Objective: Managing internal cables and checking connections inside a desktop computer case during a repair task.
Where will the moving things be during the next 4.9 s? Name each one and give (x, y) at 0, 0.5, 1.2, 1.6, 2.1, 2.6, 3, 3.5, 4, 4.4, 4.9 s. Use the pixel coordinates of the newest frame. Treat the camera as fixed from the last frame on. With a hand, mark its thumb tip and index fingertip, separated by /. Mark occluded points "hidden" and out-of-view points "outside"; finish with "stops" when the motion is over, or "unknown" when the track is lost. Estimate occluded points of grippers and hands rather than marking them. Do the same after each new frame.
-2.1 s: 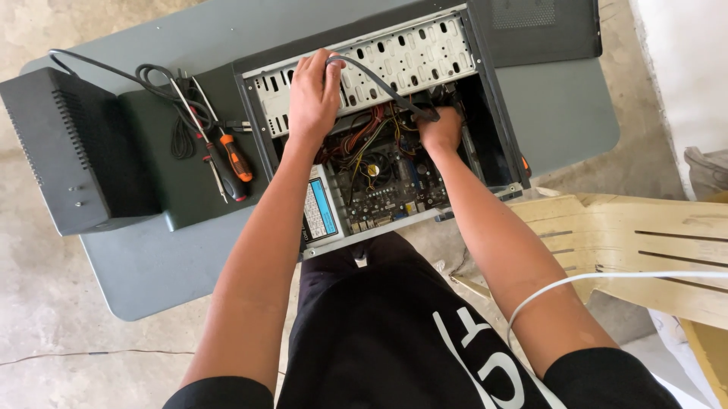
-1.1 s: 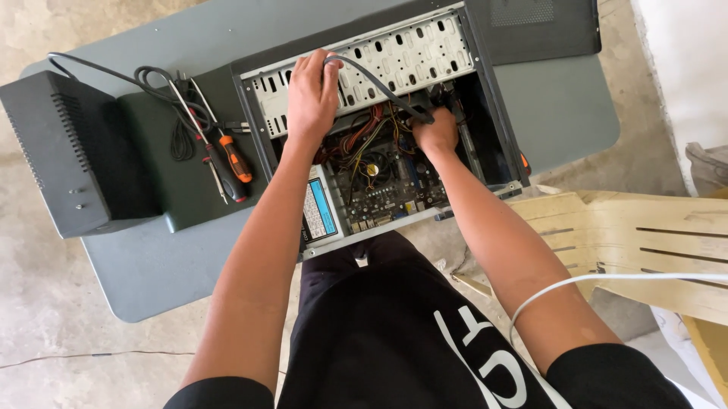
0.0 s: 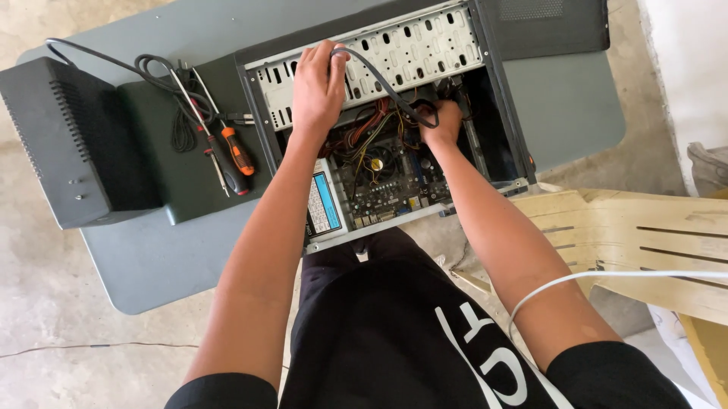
right hand: (424, 110)/(421, 118) (423, 113)/(423, 122) (422, 112)/(428, 117) (426, 114)/(426, 119) (426, 114)/(422, 122) (424, 115)/(421, 123) (427, 114)/(425, 119) (427, 114)/(435, 113) (422, 116)/(434, 118) (424, 109)/(428, 120) (408, 128)/(415, 128)

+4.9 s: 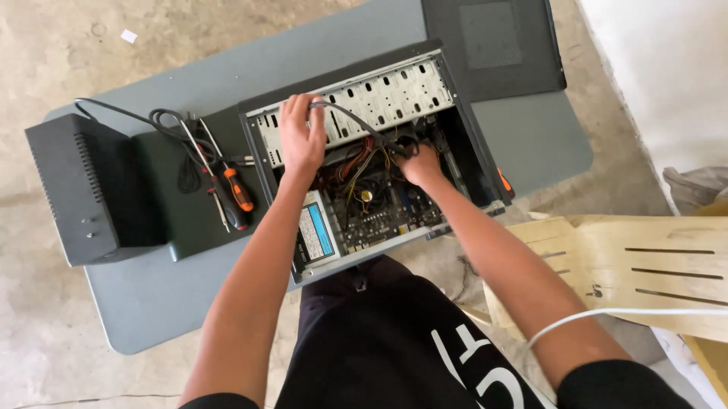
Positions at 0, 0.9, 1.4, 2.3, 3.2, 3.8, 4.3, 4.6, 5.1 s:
black SATA data cable: (379, 136) (374, 194) (376, 189) (440, 150) (442, 141) (439, 137) stops
left hand: (318, 101)/(324, 105) (310, 196)/(309, 197) (305, 193)/(308, 195) (333, 160)/(319, 135) (293, 130)/(274, 108) (294, 131)/(273, 108) (293, 131)/(274, 107) (291, 131)/(275, 106) (297, 137)/(281, 102)
right hand: (393, 160)/(399, 161) (444, 149)/(431, 143) (438, 187)/(435, 179) (429, 145)/(434, 140) (442, 135)/(436, 142) (439, 132)/(435, 134) (438, 132)/(433, 140) (438, 131)/(432, 135) (434, 130)/(434, 129)

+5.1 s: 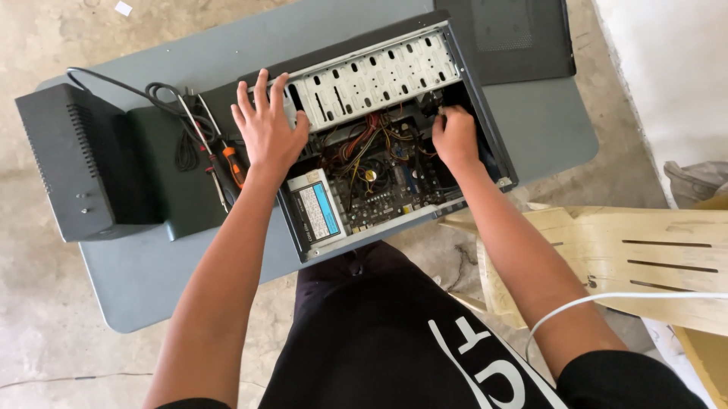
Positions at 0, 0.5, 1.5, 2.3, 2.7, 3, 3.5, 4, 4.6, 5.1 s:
black SATA data cable: (439, 123) (439, 125) (434, 146) (437, 130) (437, 130) (440, 144) (423, 152) (401, 159) (379, 147) (360, 145)
left hand: (300, 114)/(285, 77) (395, 68)/(367, 31) (430, 149)/(434, 142) (439, 129)/(441, 147) (433, 126)/(435, 148) (436, 135)/(428, 147) (406, 155)/(413, 144) (364, 169)/(365, 155) (342, 164)/(338, 153) (348, 170)/(347, 158)
right hand: (439, 115)/(439, 114) (438, 120)/(442, 140) (471, 161)/(464, 159) (452, 176)/(449, 184) (462, 160)/(463, 151) (438, 160)/(447, 140) (442, 152)/(453, 139) (454, 128)/(454, 125) (425, 151)/(405, 149) (369, 132)/(380, 133)

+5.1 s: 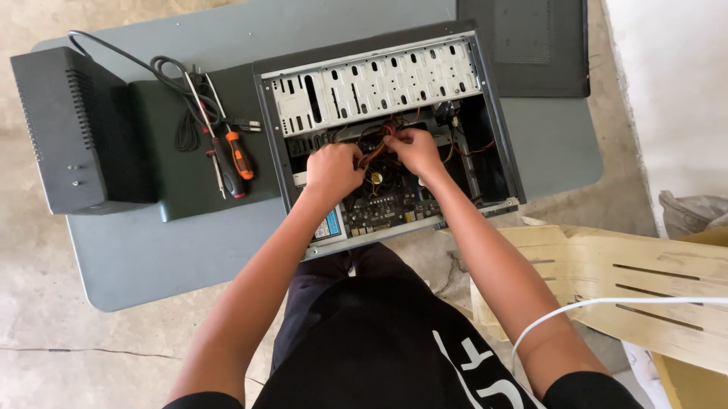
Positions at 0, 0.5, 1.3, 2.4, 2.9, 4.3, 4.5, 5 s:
black SATA data cable: (373, 148) (353, 144) (357, 145) hidden hidden hidden hidden hidden
thin multicolored wire bundle with connector: (407, 123) (405, 125) (415, 134) (405, 143) (426, 150) (433, 132) (431, 133) (430, 138)
left hand: (359, 172)/(358, 160) (333, 155)/(342, 143) (339, 151)/(346, 149) (410, 161)/(416, 171) (421, 140)/(429, 162) (325, 96)/(318, 84) stops
right hand: (384, 136)/(394, 137) (406, 126)/(413, 123) (414, 130)/(415, 143) (415, 165)/(409, 170) (435, 155)/(400, 114) (469, 194)/(452, 193) (467, 194)/(466, 201) (464, 194)/(465, 200)

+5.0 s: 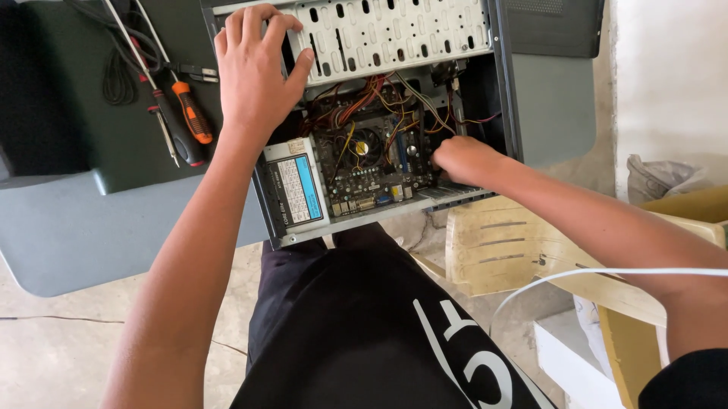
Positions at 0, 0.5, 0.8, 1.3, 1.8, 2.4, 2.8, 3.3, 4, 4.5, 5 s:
right hand: (458, 167)/(460, 176) (457, 170)/(454, 179) (459, 169)/(454, 179) (455, 177)/(452, 180) (448, 180)/(449, 180) (452, 176)/(448, 180) (453, 172)/(460, 183) (446, 182)/(446, 178) (448, 177)/(458, 181) (455, 174)/(457, 180) (449, 176)/(453, 180)

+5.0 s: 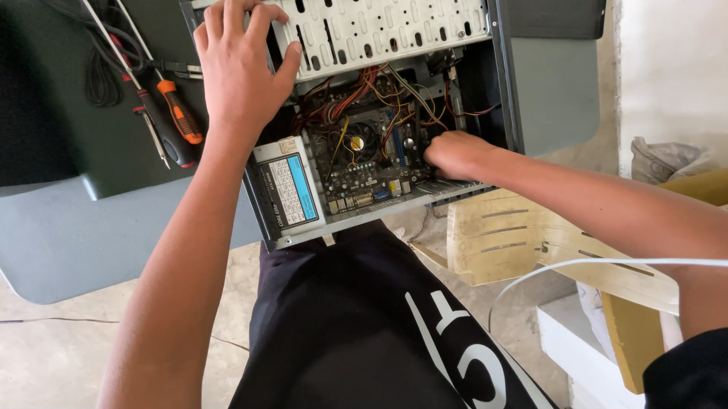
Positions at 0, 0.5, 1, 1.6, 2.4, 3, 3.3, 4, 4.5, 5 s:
thin multicolored wire bundle with connector: (419, 99) (423, 94) (436, 91) (429, 100) (423, 97) stops
left hand: (292, 40)/(277, 23) (291, 40)/(276, 23) (414, 115)/(416, 117) (416, 108)/(421, 115) (262, 22)/outside (260, 17)/outside (259, 15)/outside (258, 16)/outside (261, 14)/outside (257, 18)/outside
right hand: (449, 168)/(452, 172) (433, 160)/(450, 167) (437, 110)/(429, 130) (424, 131)/(432, 113) (466, 153)/(464, 165) (458, 157)/(457, 167) (458, 158)/(456, 169) (456, 157)/(450, 169) (452, 169)/(444, 164) (460, 157)/(458, 169)

